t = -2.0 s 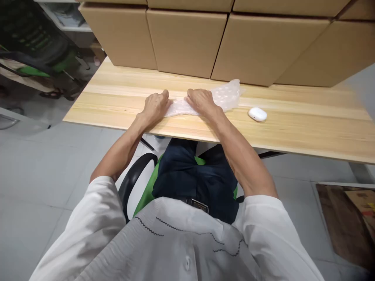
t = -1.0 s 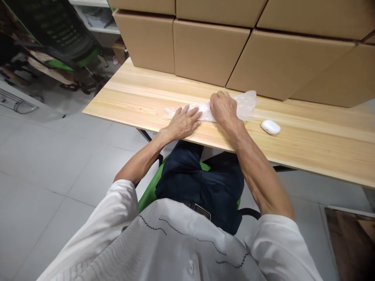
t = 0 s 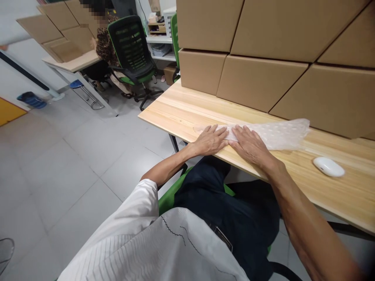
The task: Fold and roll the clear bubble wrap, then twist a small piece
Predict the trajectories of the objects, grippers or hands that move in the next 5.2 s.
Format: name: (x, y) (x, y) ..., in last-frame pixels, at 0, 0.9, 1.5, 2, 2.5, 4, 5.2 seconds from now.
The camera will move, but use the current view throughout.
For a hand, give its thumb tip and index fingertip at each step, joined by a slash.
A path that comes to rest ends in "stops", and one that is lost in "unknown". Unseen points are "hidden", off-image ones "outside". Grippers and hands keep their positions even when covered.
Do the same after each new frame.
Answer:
clear bubble wrap sheet: (261, 134) (253, 143) (242, 139) (240, 137) (238, 138) (240, 104) (243, 166)
left hand: (226, 143)/(228, 134) (219, 143)/(226, 139) (218, 140)/(215, 141) (208, 132)/(204, 136) (205, 131)/(206, 127) (266, 87)/(254, 109) (258, 180)/(257, 182)
right hand: (230, 141)/(232, 129) (222, 146)/(226, 134) (244, 145)/(241, 148) (244, 136)/(249, 143) (240, 138)/(240, 137) (269, 136)/(262, 126) (277, 147)/(271, 151)

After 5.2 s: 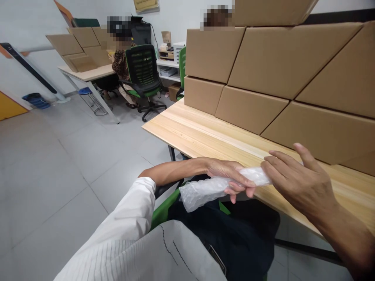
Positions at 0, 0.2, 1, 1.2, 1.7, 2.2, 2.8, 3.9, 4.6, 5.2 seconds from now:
clear bubble wrap sheet: (237, 181) (237, 182) (231, 178) (227, 174) (229, 171) (231, 173) (235, 154) (225, 154) (223, 153) (220, 154)
left hand: (250, 194)/(250, 198) (252, 193)/(249, 200) (252, 189)/(236, 197) (256, 184)/(246, 193) (250, 183)/(262, 173) (245, 186)/(257, 171) (247, 156)/(247, 154) (247, 170)/(242, 167) (247, 173)/(246, 172) (246, 175)/(246, 172)
right hand: (267, 165)/(262, 169) (270, 167)/(266, 170) (267, 166)/(260, 177) (258, 172)/(254, 177) (242, 181)/(232, 185) (244, 182)/(249, 194) (254, 170)/(256, 182) (266, 179)/(257, 168) (256, 179)/(251, 167) (251, 173)/(245, 173)

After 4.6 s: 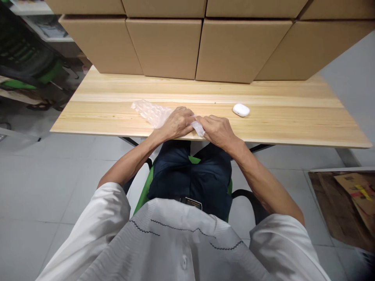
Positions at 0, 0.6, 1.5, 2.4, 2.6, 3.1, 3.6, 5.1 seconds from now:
left hand: (194, 126)/(194, 125) (193, 129)/(194, 125) (200, 121)/(198, 127) (198, 121)/(192, 120) (198, 125)/(196, 114) (198, 125)/(198, 124) (192, 123)/(193, 123) (191, 120)/(187, 125)
right hand: (202, 127)/(195, 119) (196, 124)/(193, 126) (196, 120)/(195, 126) (203, 117)/(199, 115) (201, 118)/(199, 115) (198, 122)/(196, 116) (198, 126)/(198, 127) (200, 126)/(200, 130)

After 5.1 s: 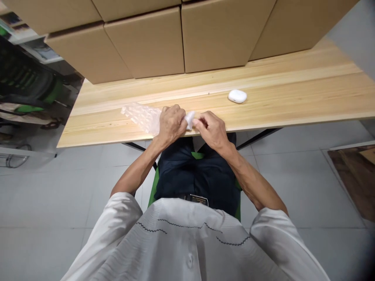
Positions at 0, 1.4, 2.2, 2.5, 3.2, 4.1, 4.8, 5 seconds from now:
left hand: (186, 117)/(183, 123) (190, 120)/(191, 120) (188, 120)/(186, 121) (188, 118)/(185, 122) (189, 119)/(182, 124) unknown

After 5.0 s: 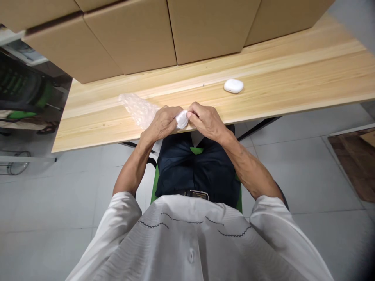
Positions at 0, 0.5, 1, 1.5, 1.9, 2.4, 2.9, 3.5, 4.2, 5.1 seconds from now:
clear bubble wrap sheet: (151, 116) (149, 116) (148, 119) (150, 122) (150, 126) (149, 124) (152, 121) (151, 128) (151, 126) (156, 126)
left hand: (181, 118)/(181, 123) (180, 116)/(178, 122) (193, 126)/(190, 100) (185, 120)/(182, 125) (182, 120)/(179, 123) (185, 123)/(183, 119) (188, 117)/(187, 118) (183, 123)/(183, 124) (184, 123)/(183, 122) (186, 123)/(185, 124)
right hand: (186, 113)/(190, 118) (189, 112)/(190, 118) (185, 108)/(190, 115) (190, 108)/(192, 115) (193, 104)/(195, 111) (181, 110)/(192, 123) (188, 103)/(195, 123) (196, 92)/(198, 116) (178, 107)/(189, 122) (191, 95)/(192, 115)

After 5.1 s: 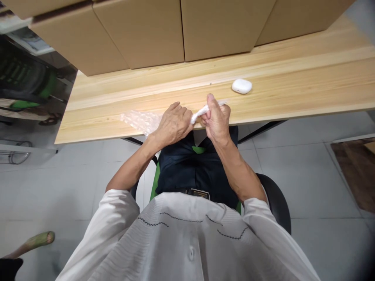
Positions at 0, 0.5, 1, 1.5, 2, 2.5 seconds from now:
left hand: (190, 122)/(189, 122) (188, 124)/(186, 124) (186, 127)/(185, 128) (186, 127)/(184, 128) (194, 126)/(188, 127) (192, 126)/(187, 131)
right hand: (199, 93)/(198, 113) (196, 89)/(204, 118) (195, 95)/(207, 119) (199, 97)/(209, 123) (190, 97)/(202, 123) (194, 102)/(204, 127)

